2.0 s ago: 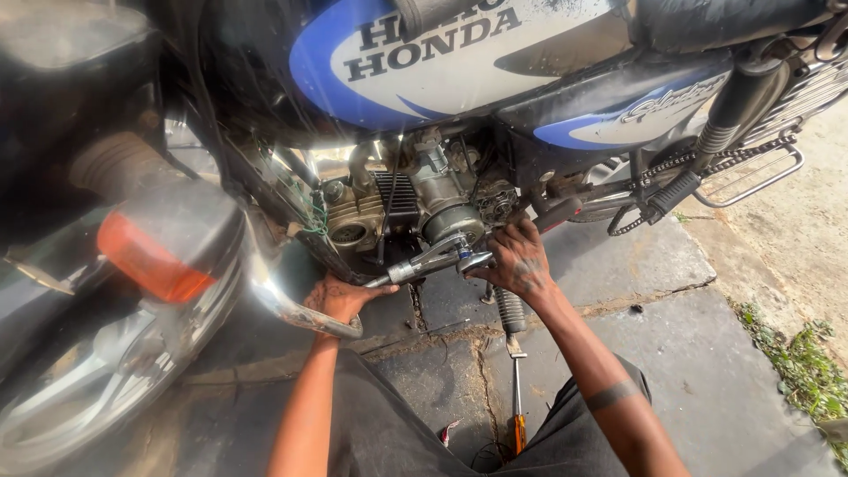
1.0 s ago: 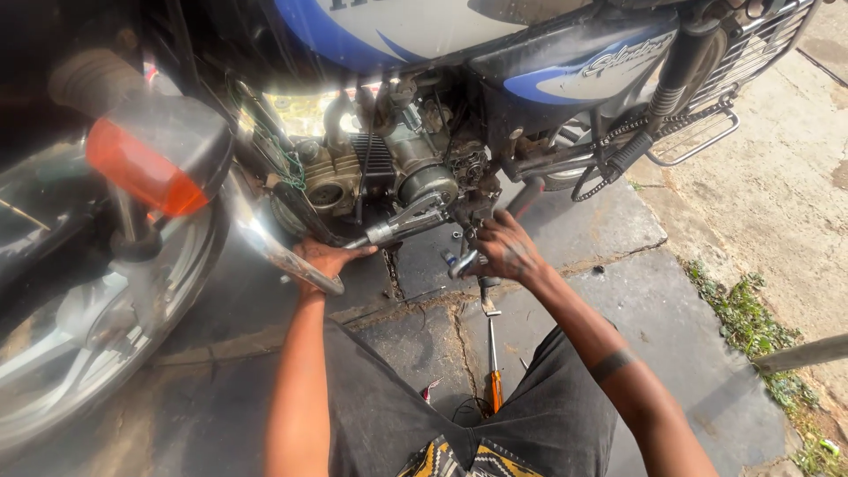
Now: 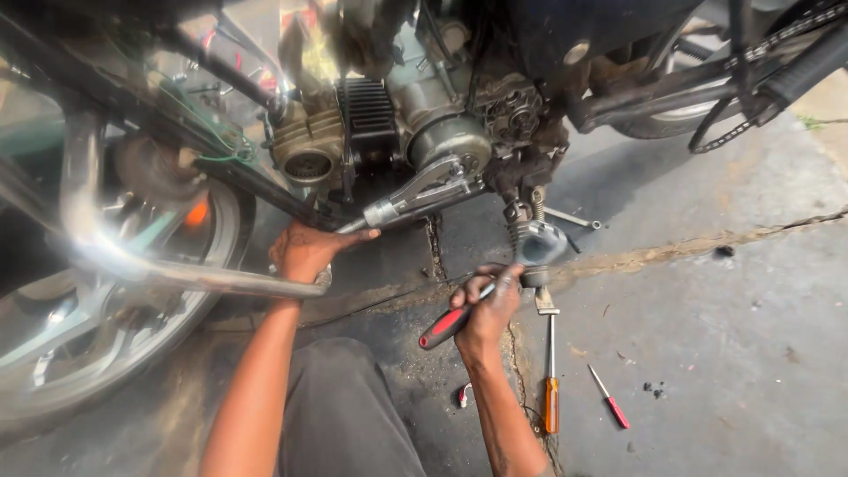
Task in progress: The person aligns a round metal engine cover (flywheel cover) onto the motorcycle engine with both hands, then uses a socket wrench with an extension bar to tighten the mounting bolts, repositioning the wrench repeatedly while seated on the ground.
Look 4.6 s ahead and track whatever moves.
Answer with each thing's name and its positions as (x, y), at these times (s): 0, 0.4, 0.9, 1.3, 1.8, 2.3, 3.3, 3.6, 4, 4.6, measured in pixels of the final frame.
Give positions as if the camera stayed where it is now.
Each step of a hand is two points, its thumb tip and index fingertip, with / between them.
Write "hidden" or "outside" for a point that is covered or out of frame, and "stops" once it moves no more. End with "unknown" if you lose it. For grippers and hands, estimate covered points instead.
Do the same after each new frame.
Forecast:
ratchet wrench with red and black handle: (485, 291) (465, 276) (455, 257) (440, 237) (441, 230) (460, 245) (478, 248) (476, 244) (483, 249) (476, 242)
silver flywheel holder tool: (384, 213) (399, 212) (400, 213) (393, 214) (397, 215) (397, 238) (379, 237) (381, 240) (381, 240) (380, 251)
left hand: (375, 239)/(318, 206) (387, 234)/(335, 203) (383, 236)/(330, 208) (380, 237)/(335, 217) (383, 238)/(333, 219) (381, 257)/(338, 232) (363, 248)/(328, 221) stops
right hand: (523, 270)/(484, 268) (491, 257)/(466, 250) (489, 240)/(459, 232) (480, 227)/(447, 236) (483, 219)/(452, 229) (499, 242)/(465, 244) (501, 239)/(472, 233) (511, 229)/(477, 234) (509, 230)/(477, 237) (516, 226)/(480, 229)

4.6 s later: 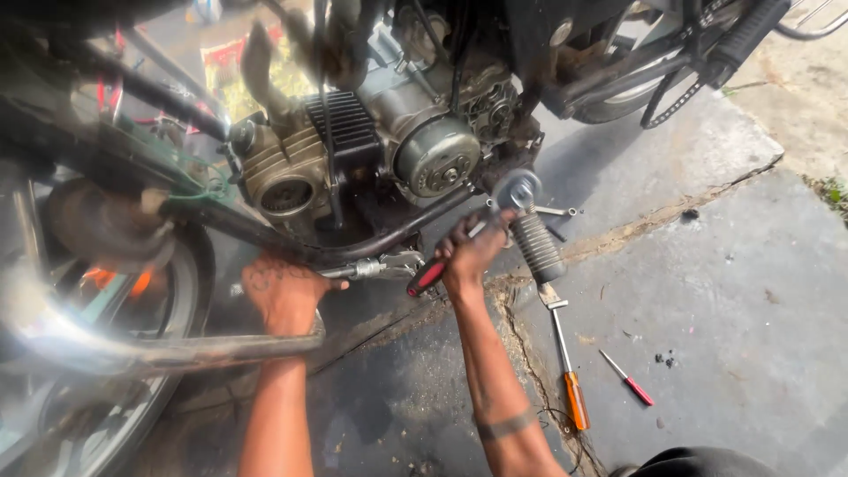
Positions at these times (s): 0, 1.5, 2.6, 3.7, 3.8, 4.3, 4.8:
ratchet wrench with red and black handle: (472, 235) (471, 311) (541, 391) stops
silver flywheel holder tool: (363, 269) (355, 266) (388, 247) (356, 257) (353, 257) (408, 218) (377, 242)
left hand: (344, 273)/(295, 251) (343, 278)/(297, 256) (287, 334)/(256, 341) (437, 194)/(425, 182) (439, 194)/(426, 182) (435, 193)/(414, 191) (291, 310)/(233, 302)
right hand: (507, 210)/(468, 222) (474, 286)/(466, 313) (463, 215)/(460, 199) (422, 203)/(431, 195) (418, 204)/(431, 203) (426, 199)/(427, 234) (432, 246)/(442, 261)

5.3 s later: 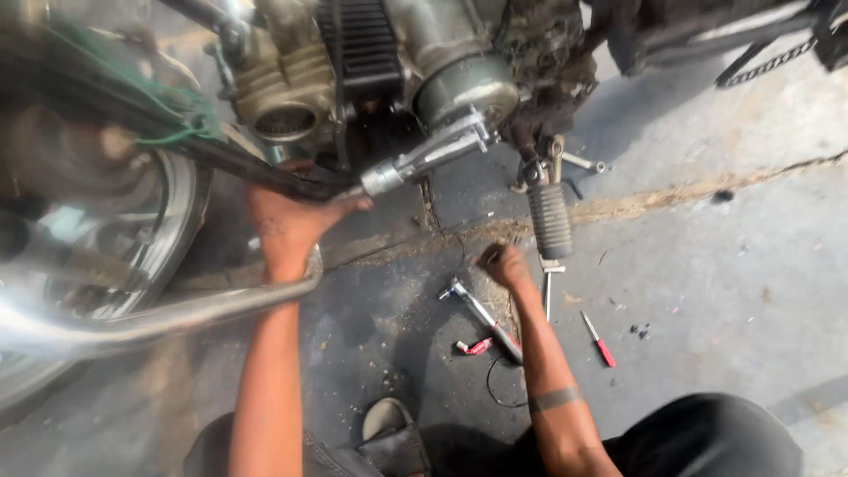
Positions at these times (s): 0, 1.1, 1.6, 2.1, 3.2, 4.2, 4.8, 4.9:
ratchet wrench with red and black handle: (485, 319) (560, 144) (554, 110) (544, 113) (578, 118) (567, 142) (567, 113) (556, 111)
left hand: (362, 195)/(307, 174) (360, 201)/(261, 150) (366, 199)/(266, 144) (366, 201)/(270, 139) (365, 203)/(267, 137) (363, 204)/(269, 145) stops
right hand: (474, 261)/(486, 259) (543, 173)/(554, 162) (515, 155)/(543, 158) (519, 148)/(538, 155) (518, 169)/(565, 154) (521, 175)/(552, 160) (536, 156)/(554, 152) (533, 150)/(546, 151)

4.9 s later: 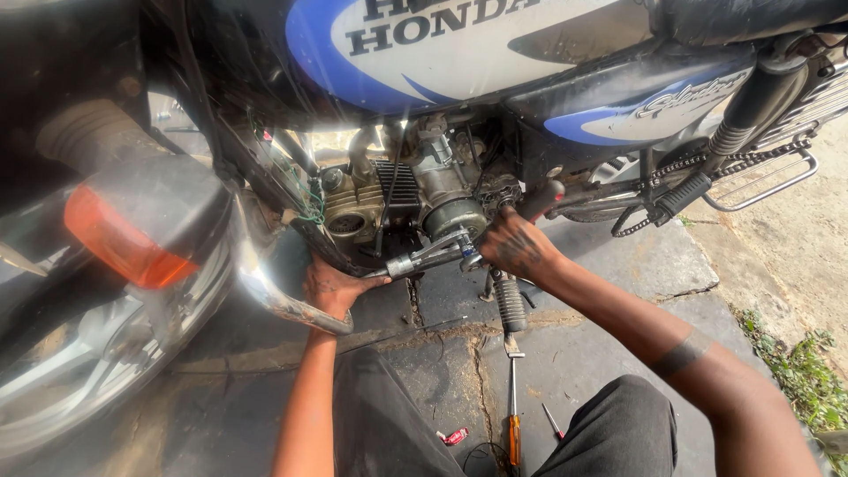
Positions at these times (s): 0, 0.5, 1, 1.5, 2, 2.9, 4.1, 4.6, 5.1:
ratchet wrench with red and black handle: (511, 225) (519, 220) (518, 224) (515, 217) (513, 218) (516, 212) (509, 208) (503, 223) (491, 219)
left hand: (387, 280)/(320, 239) (386, 279)/(319, 237) (383, 280)/(323, 236) (385, 279)/(328, 234) (390, 280)/(331, 231) (386, 273)/(340, 256) (377, 276)/(329, 258) (379, 277)/(325, 240) (377, 278)/(338, 246)
right hand: (498, 249)/(506, 249) (511, 245)/(511, 245) (505, 248)/(520, 250) (502, 241)/(516, 244) (486, 254)/(500, 247) (467, 247)/(495, 243) (459, 249)/(496, 249) (490, 238)/(507, 238) (484, 242)/(488, 237)

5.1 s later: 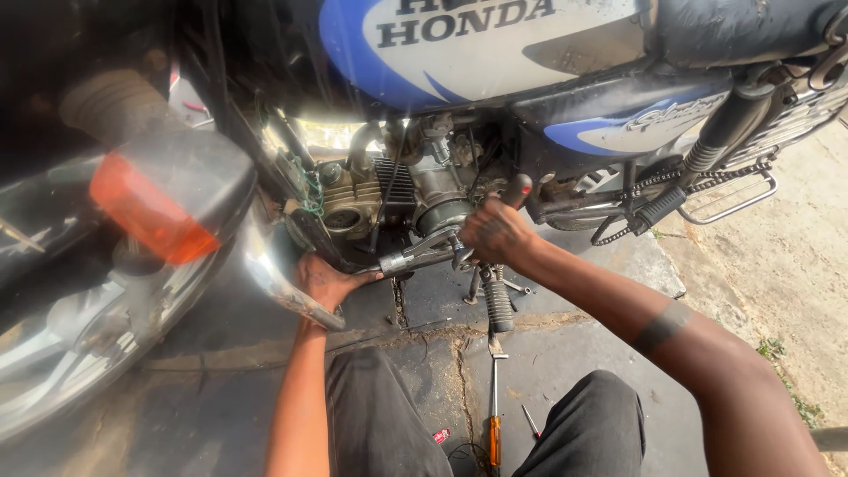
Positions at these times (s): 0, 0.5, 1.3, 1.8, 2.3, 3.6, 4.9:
ratchet wrench with red and black handle: (493, 223) (481, 223) (515, 220) (501, 221) (507, 245) (519, 237) (520, 240)
left hand: (380, 275)/(341, 243) (378, 276)/(346, 245) (380, 277)/(338, 262) (377, 276)/(337, 271) (383, 281)/(347, 259) stops
right hand: (485, 244)/(489, 240) (477, 239)/(477, 240) (482, 251)/(509, 238) (485, 253)/(506, 239) (509, 226)/(528, 227) (495, 228)/(523, 228) (509, 218)/(523, 230)

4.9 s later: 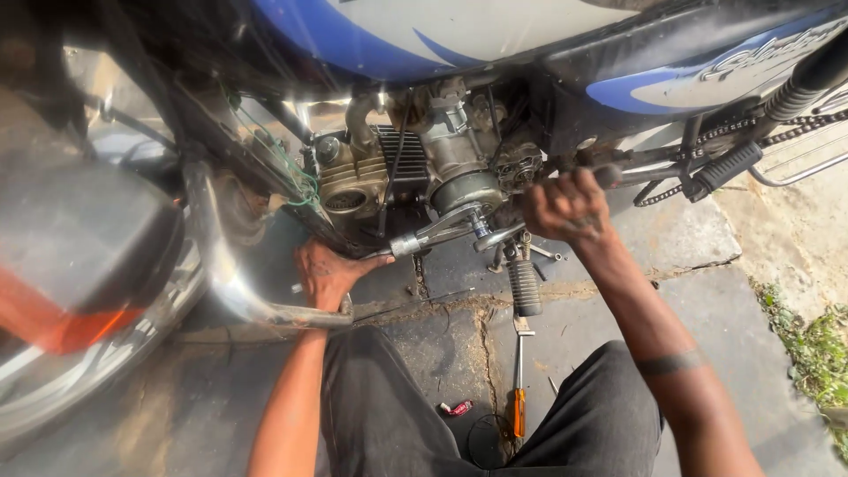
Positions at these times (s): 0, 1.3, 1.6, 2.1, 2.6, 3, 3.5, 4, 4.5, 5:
ratchet wrench with red and black handle: (543, 212) (536, 226) (531, 231) (532, 206) (530, 228) (513, 205) (533, 210) (539, 226) (541, 228) (547, 222)
silver flywheel holder tool: (407, 245) (408, 244) (407, 249) (412, 247) (411, 245) (410, 257) (404, 253) (411, 256) (380, 295) (377, 281)
left hand: (391, 259)/(351, 238) (391, 261)/(349, 243) (392, 260)/(349, 241) (393, 261)/(349, 243) (395, 261)/(345, 253) (395, 275)/(354, 251) (391, 270)/(347, 265) (396, 271)/(350, 248) (384, 263)/(356, 238) (264, 312)/(274, 291)
right hand: (531, 187)/(547, 200) (551, 195)/(554, 208) (540, 208)/(548, 213) (520, 187)/(538, 197) (550, 206)/(551, 215) (504, 189)/(526, 193) (528, 184)/(544, 196) (543, 197)/(553, 197) (540, 212)/(548, 205) (516, 270)/(533, 249)

